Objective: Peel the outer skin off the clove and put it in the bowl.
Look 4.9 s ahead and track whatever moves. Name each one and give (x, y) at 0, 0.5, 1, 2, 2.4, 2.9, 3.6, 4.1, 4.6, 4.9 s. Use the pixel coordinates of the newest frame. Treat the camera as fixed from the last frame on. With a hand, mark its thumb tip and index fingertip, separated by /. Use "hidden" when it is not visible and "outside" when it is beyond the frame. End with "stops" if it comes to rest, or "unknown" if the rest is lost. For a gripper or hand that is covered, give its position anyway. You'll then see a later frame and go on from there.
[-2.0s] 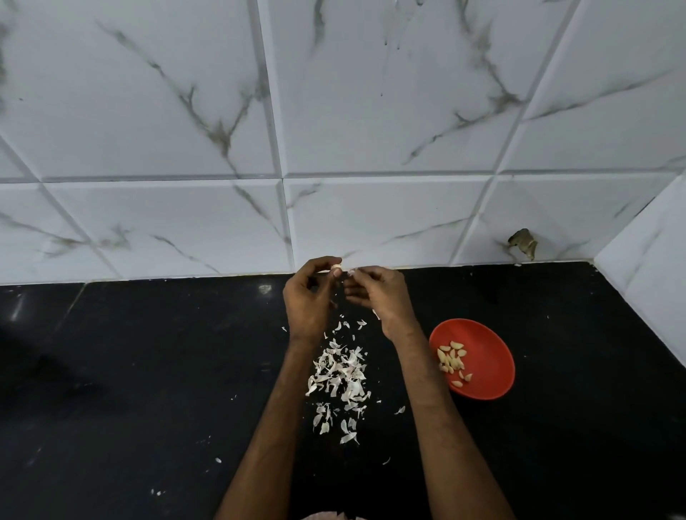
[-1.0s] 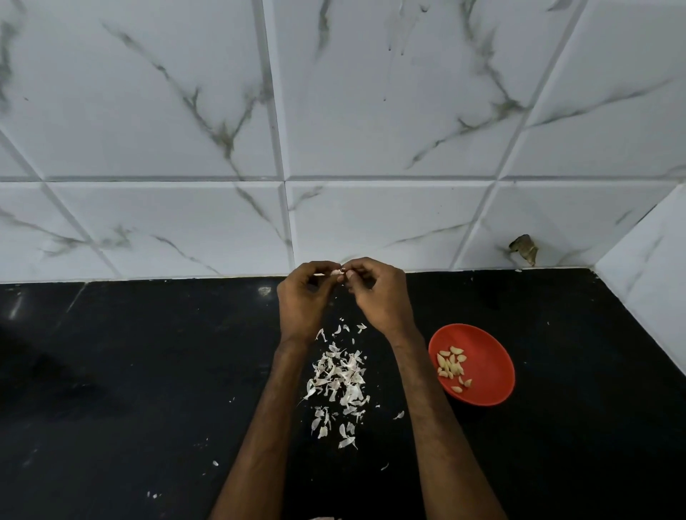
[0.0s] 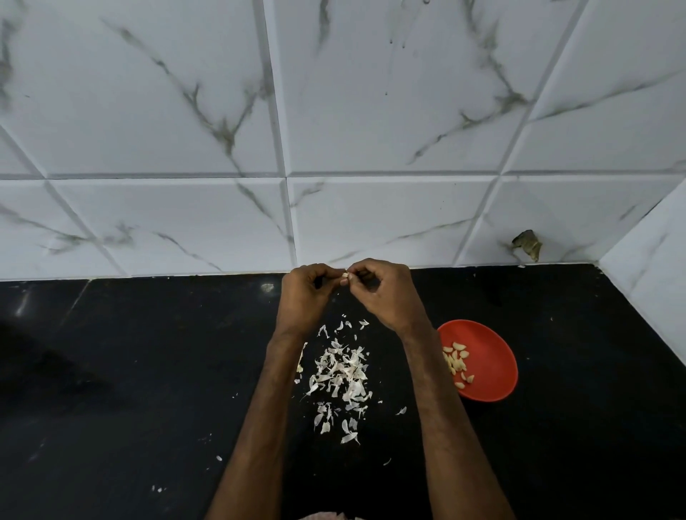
garlic clove: (345, 277) (346, 274) (349, 272) (350, 282) (349, 276) (347, 269) (343, 262) (348, 268) (347, 262) (340, 262)
left hand: (345, 281)/(346, 273) (344, 279)/(347, 273) (347, 278)/(350, 273) (345, 284)/(354, 278) (344, 278)/(352, 276) (346, 272)/(352, 274) (342, 271)/(343, 266) (346, 272)/(346, 269) (348, 270)/(349, 257) (334, 263)/(338, 258)
right hand: (352, 277)/(349, 273) (352, 275)/(350, 272) (353, 274)/(352, 269) (346, 285)/(356, 280) (348, 278)/(353, 274) (352, 266)/(356, 267) (351, 260)/(349, 257) (353, 267)/(351, 264) (358, 261)/(356, 253) (356, 260)/(351, 260)

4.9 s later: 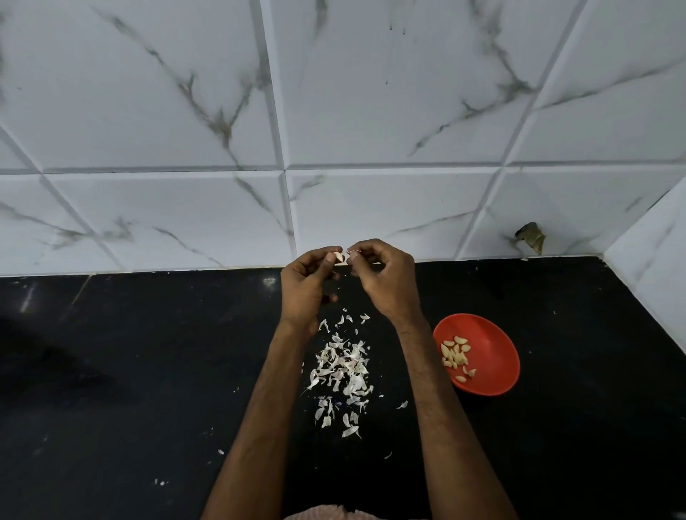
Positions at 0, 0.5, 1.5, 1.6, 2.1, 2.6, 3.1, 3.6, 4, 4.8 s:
garlic clove: (340, 256) (344, 262) (347, 269) (347, 270) (343, 262) (344, 260) (338, 256) (339, 256) (337, 254) (311, 321)
left hand: (333, 258)/(338, 252) (339, 261)/(340, 257) (342, 270)/(346, 267) (342, 272)/(346, 269) (342, 264)/(343, 253) (341, 259)/(344, 257) (338, 261)/(338, 253) (336, 258)/(335, 251) (334, 260)/(334, 249) (311, 330)/(309, 321)
right hand: (356, 254)/(350, 254) (348, 263)/(345, 264) (347, 276)/(343, 275) (345, 277)/(343, 277) (343, 263)/(347, 270) (346, 261)/(345, 266) (341, 260)/(342, 264) (345, 258)/(345, 261) (351, 257)/(348, 258) (361, 353)/(359, 354)

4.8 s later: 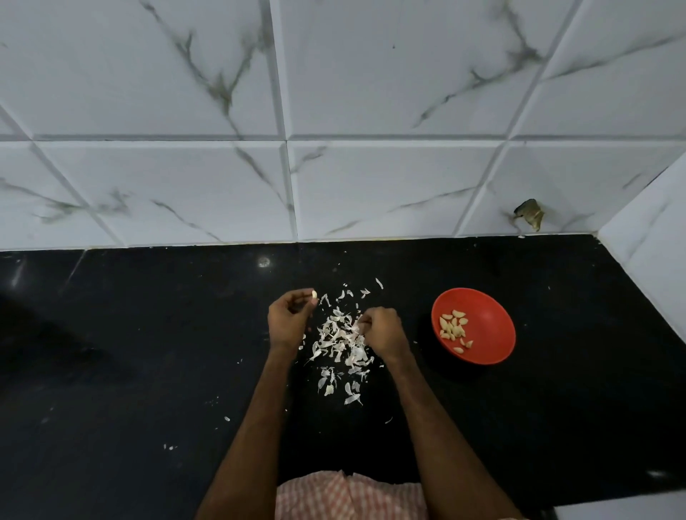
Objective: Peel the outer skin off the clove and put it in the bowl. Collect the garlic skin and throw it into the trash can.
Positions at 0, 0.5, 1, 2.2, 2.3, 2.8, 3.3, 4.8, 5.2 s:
garlic clove: (314, 294) (331, 318) (429, 312) hidden hidden hidden hidden hidden hidden
bunch of papery garlic skins: (341, 343) (341, 343) (341, 343) (349, 333) (345, 331) (338, 333) (331, 342) (338, 362) (337, 371)
left hand: (314, 302)/(312, 294) (327, 328)/(331, 316) (417, 305)/(420, 290) (301, 380)/(270, 360) (319, 367)/(302, 343) (309, 288)/(297, 266) (322, 351)/(326, 324) (298, 394)/(279, 362) (296, 371)/(289, 351)
right hand: (362, 326)/(360, 326) (350, 304)/(334, 307) (456, 298)/(427, 286) (321, 386)/(345, 350) (327, 374)/(335, 346) (370, 296)/(383, 281) (354, 332)/(351, 316) (346, 344)/(336, 329) (334, 358)/(343, 330)

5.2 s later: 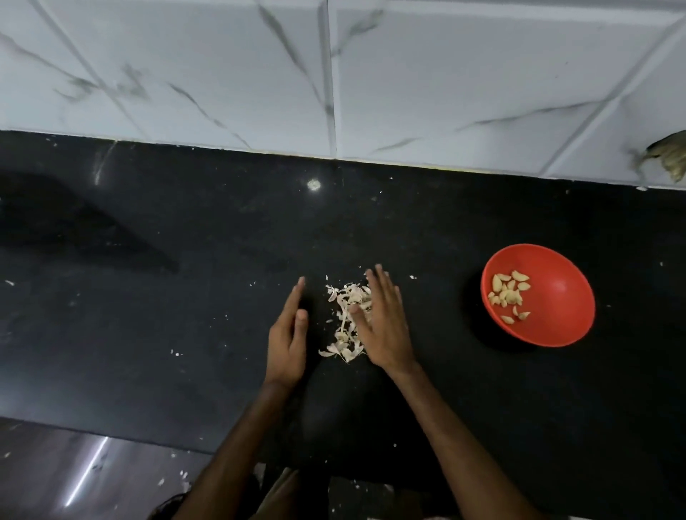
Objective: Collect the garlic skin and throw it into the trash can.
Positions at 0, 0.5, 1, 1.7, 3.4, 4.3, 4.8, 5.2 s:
bunch of papery garlic skins: (348, 318) (315, 317) (315, 320) (303, 291) (234, 292) (255, 291) (268, 290) (242, 284)
left hand: (304, 308)/(302, 283) (263, 285)/(286, 273) (254, 270)/(299, 262) (311, 260)/(335, 255) (225, 260)/(220, 283) unknown
right hand: (351, 301)/(370, 271) (309, 331)/(309, 314) (338, 262)/(327, 294) (301, 272)/(299, 238) (317, 349)/(301, 320) unknown

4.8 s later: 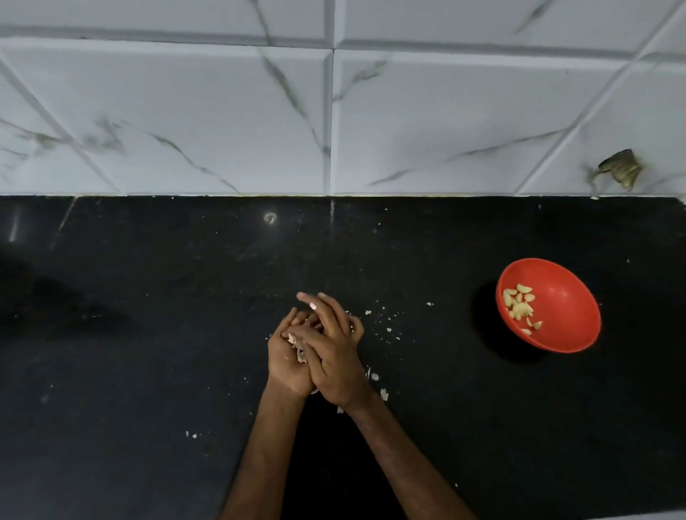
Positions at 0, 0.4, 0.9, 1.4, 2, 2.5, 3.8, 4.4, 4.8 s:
bunch of papery garlic skins: (299, 343) (268, 341) (229, 339) (200, 345) (168, 374) (142, 383) (179, 406) (206, 387) (222, 376)
right hand: (304, 334)/(285, 330) (322, 342)/(322, 306) (306, 336)/(337, 298) (342, 286)/(349, 263) (288, 425)/(304, 369) (330, 323)/(344, 297) (302, 364)/(297, 330) (312, 393)/(295, 366) (353, 414)/(331, 394)

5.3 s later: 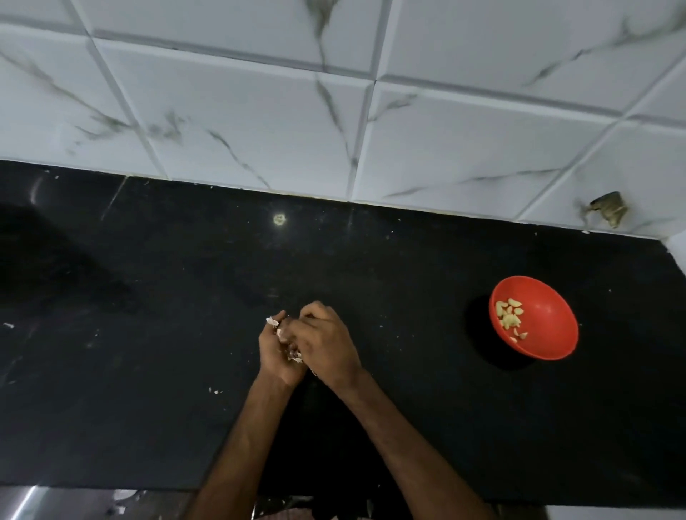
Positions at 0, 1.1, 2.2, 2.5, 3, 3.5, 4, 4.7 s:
bunch of papery garlic skins: (288, 343) (207, 332) (251, 350) (250, 349) (278, 352) (252, 338) (192, 350) (238, 342)
left hand: (293, 311)/(296, 324) (219, 300)/(221, 315) (252, 318)/(243, 340) (257, 321)/(246, 349) (280, 322)/(272, 347) (262, 306)/(259, 325) (205, 316)/(198, 335) (248, 311)/(242, 328)
right hand: (288, 327)/(285, 335) (315, 392)/(347, 344) (281, 346)/(272, 340) (260, 367)/(246, 359) (295, 360)/(284, 357) (381, 347)/(400, 320) (279, 334)/(274, 311) (309, 348)/(300, 339)

